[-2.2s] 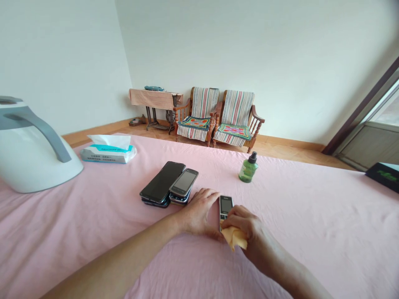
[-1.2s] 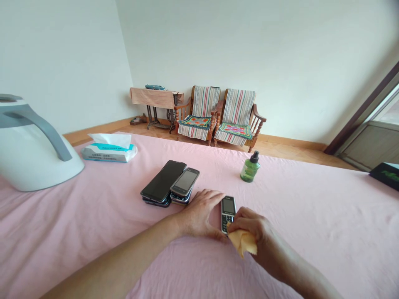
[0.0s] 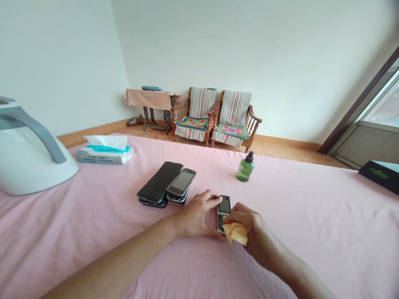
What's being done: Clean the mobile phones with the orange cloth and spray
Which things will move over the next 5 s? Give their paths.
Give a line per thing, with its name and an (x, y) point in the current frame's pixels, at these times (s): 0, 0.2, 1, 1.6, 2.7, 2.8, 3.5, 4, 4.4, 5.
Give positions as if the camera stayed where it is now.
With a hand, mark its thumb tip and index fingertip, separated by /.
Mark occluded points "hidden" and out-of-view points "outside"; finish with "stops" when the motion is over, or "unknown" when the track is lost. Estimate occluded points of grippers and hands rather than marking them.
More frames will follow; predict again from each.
orange cloth: (236, 233) (242, 249) (243, 241) (239, 227) (247, 229) (251, 216) (235, 217) (238, 212) (230, 231) (232, 229)
right hand: (238, 236)/(226, 239) (243, 243)/(228, 246) (247, 244)/(232, 245) (243, 231)/(228, 230) (254, 232)/(237, 233) (258, 227)/(238, 220) (240, 220)/(230, 219) (239, 212)/(230, 209) (231, 226)/(224, 232) (229, 234)/(225, 229)

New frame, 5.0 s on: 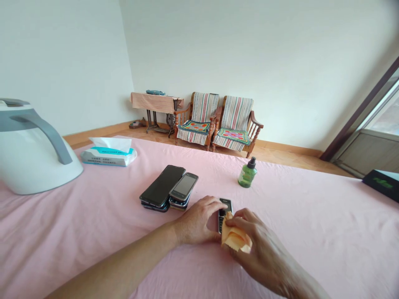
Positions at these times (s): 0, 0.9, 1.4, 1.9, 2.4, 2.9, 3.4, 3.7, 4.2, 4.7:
orange cloth: (235, 237) (240, 222) (235, 223) (229, 224) (226, 218) (229, 226) (226, 219) (225, 218) (230, 218) (222, 228)
left hand: (227, 244)/(232, 211) (230, 246)/(231, 212) (230, 246)/(231, 211) (229, 245)/(232, 209) (228, 245)/(227, 198) stops
right hand: (232, 242)/(228, 236) (236, 221)/(229, 221) (235, 225)/(223, 223) (234, 227)/(225, 235) (239, 230)/(225, 232) (240, 231)/(226, 236) (239, 230)/(225, 234) (239, 232)/(224, 235) (241, 228)/(228, 233) (242, 241)/(228, 251)

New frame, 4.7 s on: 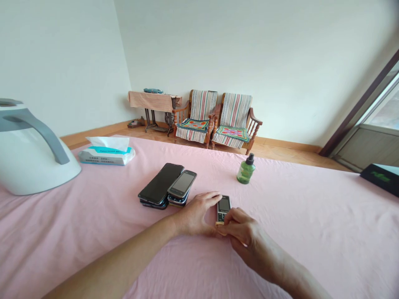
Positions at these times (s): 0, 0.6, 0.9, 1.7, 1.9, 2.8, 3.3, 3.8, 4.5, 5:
orange cloth: (220, 223) (235, 229) (246, 220) (261, 209) (257, 214) (247, 217) (242, 223) (240, 217) (238, 228) (255, 215)
left hand: (225, 239)/(225, 196) (224, 240)/(224, 197) (226, 243)/(228, 204) (222, 220)/(225, 227) (217, 223)/(222, 224) (219, 225)/(215, 232) stops
right hand: (240, 236)/(226, 246) (250, 234)/(234, 244) (236, 221)/(230, 222) (249, 204)/(243, 202) (250, 210)/(240, 205) (244, 219)/(231, 213) (243, 221)/(229, 215) (242, 222)/(229, 216) (238, 225)/(224, 218) (249, 212)/(238, 206)

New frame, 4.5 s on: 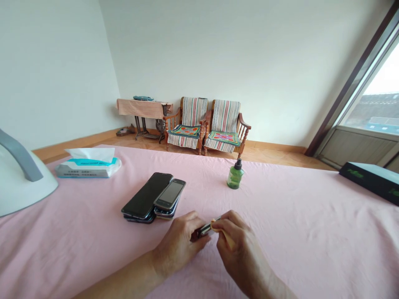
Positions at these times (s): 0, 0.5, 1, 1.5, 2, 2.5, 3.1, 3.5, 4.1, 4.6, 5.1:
black and silver keypad phone: (207, 228) (214, 225) (214, 224) (213, 224) (213, 224) (213, 225) (213, 227) (219, 220) (215, 226) (214, 225) (211, 223)
orange cloth: (227, 238) (243, 223) (245, 219) (237, 226) (237, 227) (232, 225) (230, 233) (203, 227) (233, 221) (228, 220) (237, 218)
left hand: (209, 236)/(204, 242) (206, 236)/(202, 242) (206, 235)/(202, 241) (207, 235)/(202, 241) (208, 236)/(203, 241) (206, 239)/(206, 239) (206, 240)/(201, 243) (209, 236)/(204, 243) (204, 240)/(200, 244) (204, 238)/(201, 242) (204, 233)/(208, 234)
right hand: (226, 234)/(212, 229) (238, 220)/(227, 214) (241, 218)/(232, 214) (235, 223)/(224, 219) (234, 225)/(222, 219) (234, 228)/(220, 221) (228, 228)/(215, 220) (214, 243)/(197, 234) (235, 223)/(222, 213) (231, 225)/(218, 216) (233, 215)/(227, 222)

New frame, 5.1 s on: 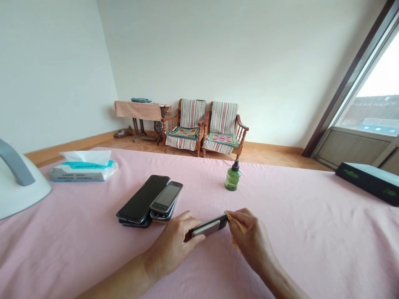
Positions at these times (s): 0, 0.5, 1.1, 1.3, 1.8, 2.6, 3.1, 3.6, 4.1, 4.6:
orange cloth: (234, 221) (229, 226) (227, 223) (230, 232) (219, 216) (214, 220) (209, 223) (236, 231) (227, 227) (240, 227)
left hand: (201, 236)/(205, 238) (202, 233)/(199, 238) (210, 231)/(210, 228) (209, 230)/(211, 222) (210, 232)/(213, 224) (209, 232)/(213, 223) (210, 233)/(213, 227) (207, 228)/(208, 223) (202, 235)/(206, 237) (201, 237)/(202, 240)
right hand: (230, 218)/(224, 225) (233, 227)/(228, 238) (228, 226)/(218, 210) (228, 230)/(216, 213) (223, 239)/(212, 218) (219, 243)/(209, 220) (217, 245)/(205, 224) (227, 223)/(217, 214) (228, 225)/(216, 216) (236, 221)/(231, 223)

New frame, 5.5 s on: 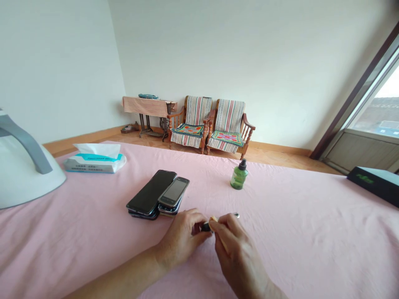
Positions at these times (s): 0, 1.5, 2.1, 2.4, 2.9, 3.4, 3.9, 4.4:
black and silver keypad phone: (208, 227) (208, 228) (232, 217) (210, 227) (222, 224) (218, 217) (212, 217) (212, 219)
orange cloth: (214, 223) (223, 239) (207, 225) (218, 219) (245, 220) (248, 219) (241, 222) (228, 212)
left hand: (211, 231)/(209, 236) (214, 234)/(212, 236) (210, 232)/(208, 239) (211, 233)/(210, 236) (211, 233)/(211, 234) (218, 225)/(219, 223) (216, 223)/(218, 217) (218, 225)/(221, 219)
right hand: (223, 231)/(210, 226) (223, 232)/(213, 238) (214, 238)/(200, 232) (224, 232)/(210, 223) (246, 220)/(238, 226) (243, 213)/(234, 206) (240, 222)/(231, 211) (236, 229)/(224, 218)

